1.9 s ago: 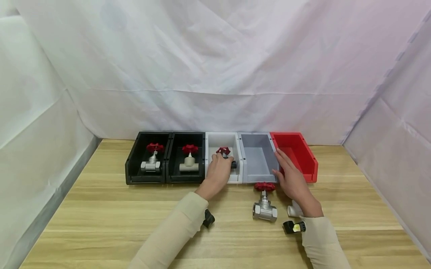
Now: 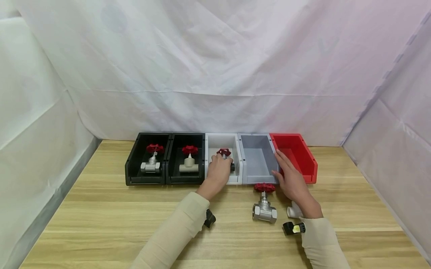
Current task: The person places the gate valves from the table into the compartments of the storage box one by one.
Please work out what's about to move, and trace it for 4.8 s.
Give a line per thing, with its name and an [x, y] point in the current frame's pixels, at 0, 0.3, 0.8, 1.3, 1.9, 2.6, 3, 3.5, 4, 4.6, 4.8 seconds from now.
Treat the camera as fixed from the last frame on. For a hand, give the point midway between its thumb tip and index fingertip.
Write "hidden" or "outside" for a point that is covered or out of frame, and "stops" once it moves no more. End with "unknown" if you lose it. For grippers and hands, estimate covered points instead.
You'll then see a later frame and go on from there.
left hand: [230, 163] [230, 163] [229, 163] [229, 164] [229, 162] [211, 166] [208, 169] stops

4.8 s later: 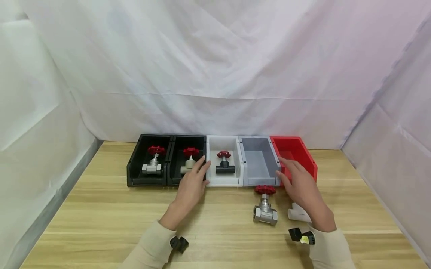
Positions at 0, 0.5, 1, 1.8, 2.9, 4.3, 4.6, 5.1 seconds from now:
right hand: [279, 170] [275, 176] [273, 191] [264, 208] [259, 215] stops

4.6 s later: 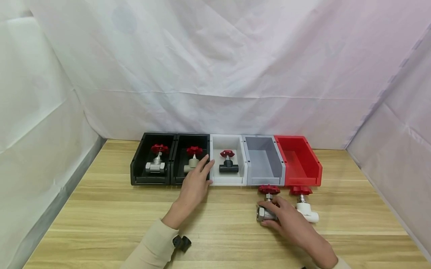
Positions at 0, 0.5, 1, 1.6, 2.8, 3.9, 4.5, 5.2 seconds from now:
steel gate valve with red handwheel: [269, 205] [268, 205] [267, 206] [265, 208] [270, 189] [268, 165] [265, 160] [262, 159]
right hand: [260, 217] [261, 217] [260, 218] [258, 221] [265, 203] [264, 178] [260, 172] [256, 169]

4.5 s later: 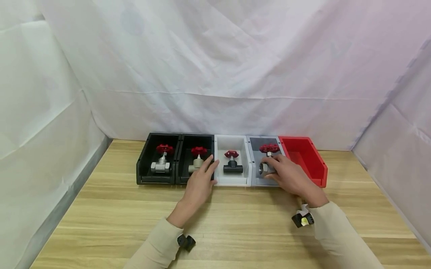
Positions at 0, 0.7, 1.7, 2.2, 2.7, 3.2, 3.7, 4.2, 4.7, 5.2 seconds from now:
right hand: [265, 172] [261, 169] [258, 169] [259, 170] [259, 170] [259, 170] [259, 170] [259, 171] [262, 175] [271, 180]

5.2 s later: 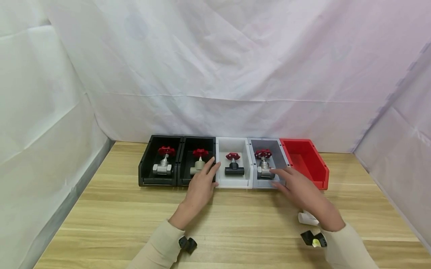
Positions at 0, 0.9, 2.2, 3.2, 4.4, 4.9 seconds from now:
right hand: [272, 182] [297, 203] [306, 215] [301, 218] [302, 218] [305, 221]

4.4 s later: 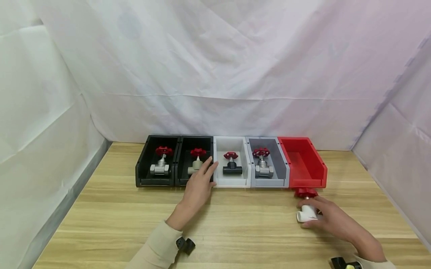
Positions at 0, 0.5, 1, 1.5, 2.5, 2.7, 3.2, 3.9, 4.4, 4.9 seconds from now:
white plastic gate valve with red handwheel: [308, 207] [310, 208] [313, 211] [314, 209] [314, 191] [313, 186] [312, 180] [309, 172] [306, 164] [301, 161]
right hand: [300, 217] [303, 220] [307, 222] [309, 220] [309, 202] [309, 197] [309, 191] [307, 182] [303, 173] [297, 169]

